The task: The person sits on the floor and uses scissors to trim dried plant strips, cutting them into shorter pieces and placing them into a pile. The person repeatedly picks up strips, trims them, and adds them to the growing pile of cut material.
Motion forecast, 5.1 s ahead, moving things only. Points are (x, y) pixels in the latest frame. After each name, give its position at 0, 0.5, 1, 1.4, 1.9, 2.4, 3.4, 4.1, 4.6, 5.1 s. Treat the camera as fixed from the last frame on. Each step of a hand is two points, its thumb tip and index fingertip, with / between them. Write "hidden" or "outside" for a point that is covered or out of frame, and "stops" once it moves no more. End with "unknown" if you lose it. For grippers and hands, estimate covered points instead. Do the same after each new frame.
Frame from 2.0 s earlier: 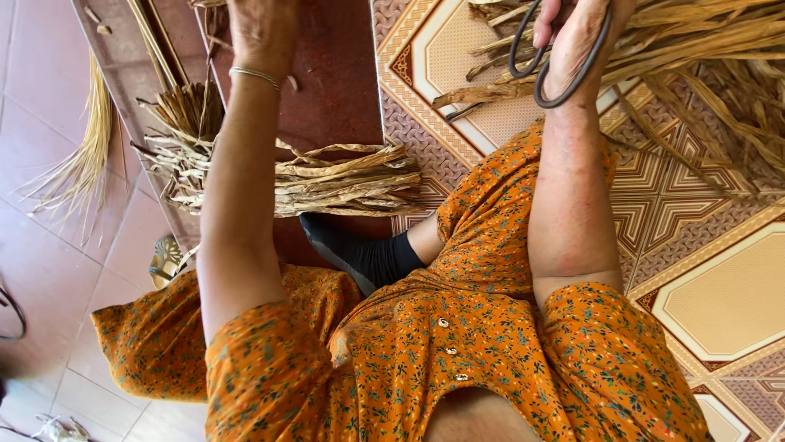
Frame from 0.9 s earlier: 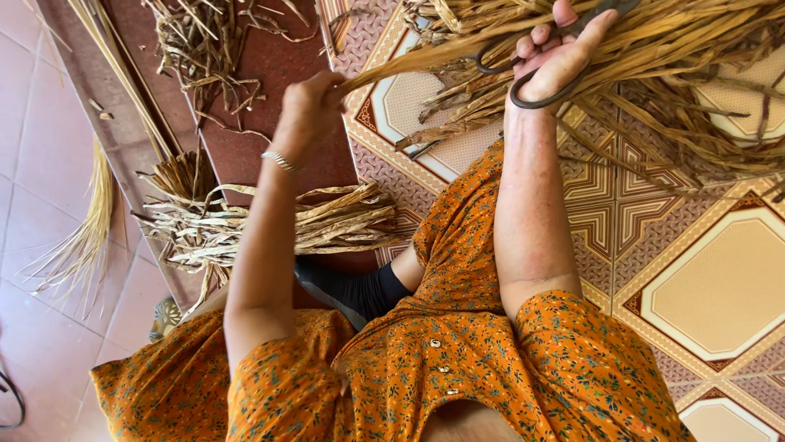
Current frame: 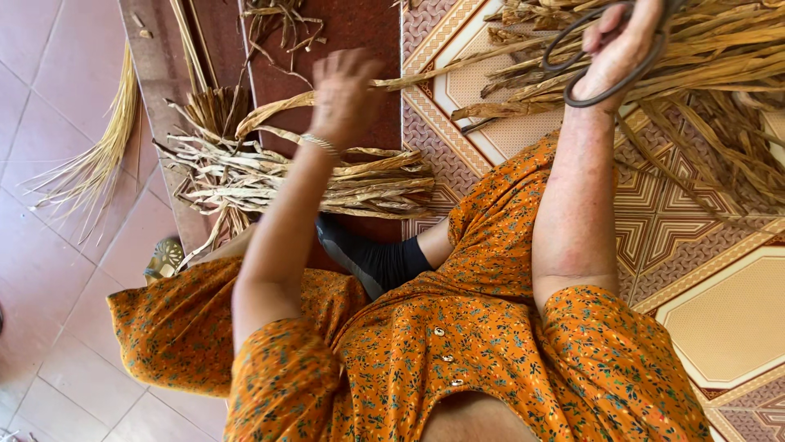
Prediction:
black metal scissors: (613, 43) (628, 28) (463, 70) (459, 69) (469, 56) (461, 60) (512, 92) (584, 73) (648, 57) (649, 51)
dried tan plant strips: (380, 85) (383, 92) (369, 3) (389, 16) (397, 35) (408, 64) (213, 204) (326, 189) hidden hidden
dried tan plant strip: hidden hidden hidden hidden hidden hidden hidden hidden (564, 72) (456, 70)
left hand: (376, 94)/(374, 66) (471, 42)/(472, 39) (368, 28)/(377, 28) (384, 48)/(389, 51) (386, 60)/(392, 60) (394, 70)/(399, 67) (68, 204)/(72, 183) (258, 132)/(250, 112) (493, 70)/(499, 62) (364, 76)/(370, 74)
right hand: outside/(627, 3) outside (456, 51)/(438, 73) (448, 49)/(439, 64) (462, 41)/(448, 56) (459, 51)/(451, 67) (504, 37)/(499, 69) unknown

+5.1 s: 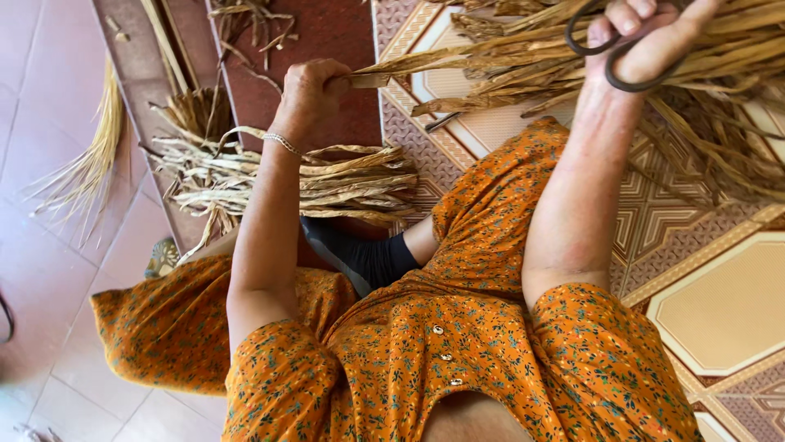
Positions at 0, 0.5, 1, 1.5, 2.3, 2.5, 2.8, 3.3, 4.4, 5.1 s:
black metal scissors: (632, 39) (585, 41) (401, 113) (369, 145) (363, 141) (360, 139) (361, 140) (385, 105) (472, 53) (434, 70)
dried tan plant strip: (435, 64) (357, 85) (338, 94) (325, 114) (311, 110) (311, 108) (318, 112) (332, 109) (337, 24) outside
long pale dried plant strip: (442, 54) (358, 69) (336, 69) (337, 74) (337, 74) (337, 74) (337, 74) (337, 74) (336, 19) outside
left hand: (341, 74)/(347, 71) (236, 119)/(226, 80) (270, 117)/(273, 104) (301, 112)/(307, 124) (298, 113)/(306, 114) (291, 107)/(300, 113) (303, 112)/(308, 117) (262, 74)/(266, 66) (253, 73)/(254, 67) (230, 21)/(231, 16)
right hand: outside/(659, 2) outside/(605, 9) (390, 82)/(375, 105) (342, 127)/(351, 155) (336, 137)/(348, 138) (336, 134)/(342, 143) (335, 135)/(353, 138) (388, 87)/(373, 110) (491, 16)/(449, 45) (442, 34)/(403, 63)

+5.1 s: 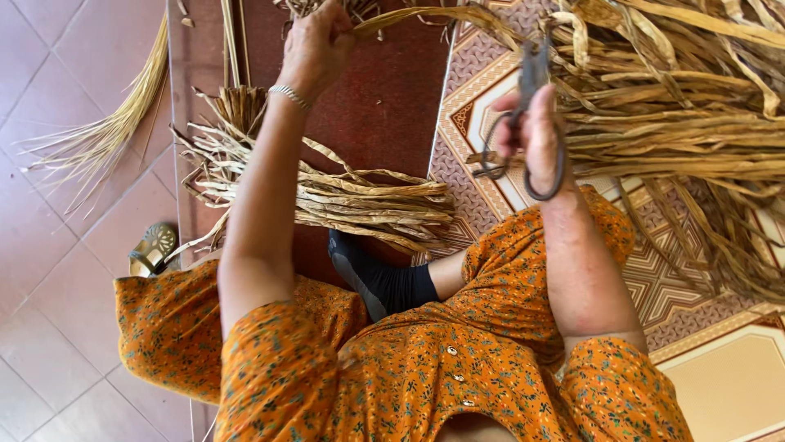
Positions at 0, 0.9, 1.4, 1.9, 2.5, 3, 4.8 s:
black metal scissors: (530, 120) (585, 109) (644, 113) (501, 124) (476, 118) (502, 114) (556, 145)
dried tan plant strip: (435, 15) (389, 117) (407, 125) (441, 41) (441, 51) (442, 64) (252, 186)
long pale dried plant strip: (442, 11) (391, 111) (403, 116) (440, 34) (443, 41) (446, 56) (258, 188)
left hand: (343, 39)/(346, 35) (257, 129)/(265, 116) (488, 131)/(497, 117) (430, 73)/(430, 71) (435, 85)/(438, 82) (428, 91)/(431, 88) (135, 154)/(120, 154)
right hand: (552, 92)/(499, 108) (611, 64)/(574, 74) (706, 67)/(641, 84) (496, 99)/(472, 110) (470, 105)/(459, 125) (506, 94)/(479, 104) (550, 98)/(541, 122)

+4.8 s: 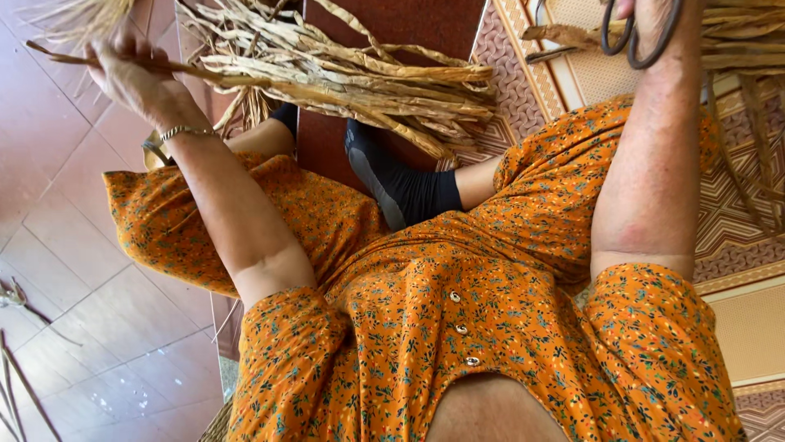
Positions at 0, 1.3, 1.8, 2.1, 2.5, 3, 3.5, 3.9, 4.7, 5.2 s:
black metal scissors: (640, 31) hidden hidden outside outside outside outside outside outside outside
dried tan plant strips: hidden (645, 41) (641, 17) outside outside outside outside outside outside outside
left hand: (93, 39)/(76, 39) (547, 52)/(557, 7) (472, 9)/outside outside outside (541, 2)/(549, 1) outside outside outside outside

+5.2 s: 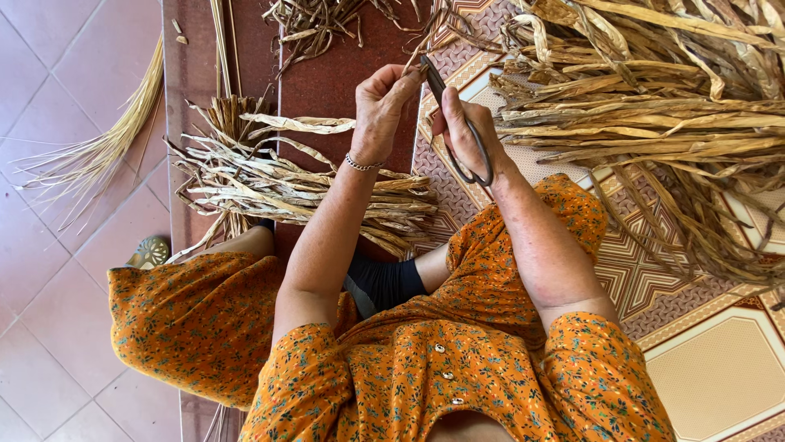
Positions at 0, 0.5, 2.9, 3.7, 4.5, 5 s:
black metal scissors: (454, 120) (487, 94) hidden (663, 131) outside (767, 175)
dried tan plant strips: (417, 55) (404, 78) hidden hidden hidden hidden
bunch of dried golden plant strips: hidden hidden hidden hidden (616, 142) (490, 114)
left hand: (413, 76)/(418, 78) (403, 98)/(407, 96) (389, 139)/(396, 136) (523, 132)/(525, 127) (500, 121)/(507, 119) (353, 113)/(355, 116)
right hand: (454, 94)/(438, 132) (500, 64)/(463, 99) unknown

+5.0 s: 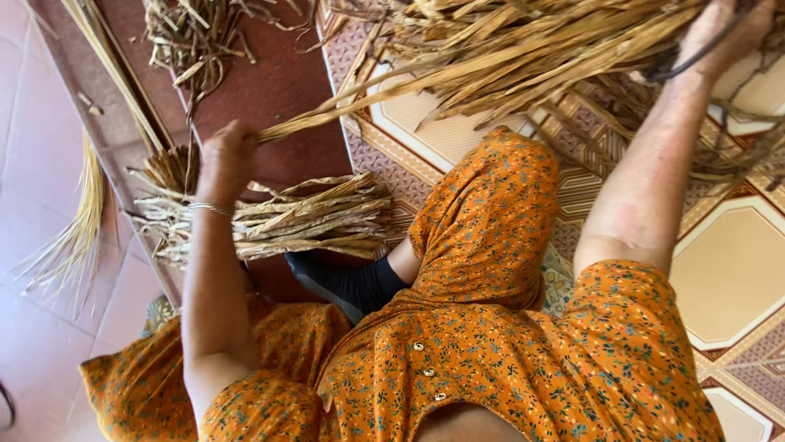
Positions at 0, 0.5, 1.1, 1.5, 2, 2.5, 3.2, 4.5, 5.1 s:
black metal scissors: (693, 52) (599, 63) (449, 82) (450, 68) (346, 118) (338, 135) (322, 132) (328, 144) (327, 140)
bunch of dried golden plant strips: (392, 88) (304, 120) (288, 131) (302, 114) (258, 91) (261, 108) (256, 115) (216, 119) (217, 115)
left hand: (254, 137)/(258, 138) (171, 185)/(174, 175) (341, 128)/(323, 90) (311, 110)/(307, 110) (256, 118)/(264, 118) (257, 140)/(262, 139) (255, 139)/(260, 146) (214, 134)/(221, 139) (221, 139)/(227, 142)

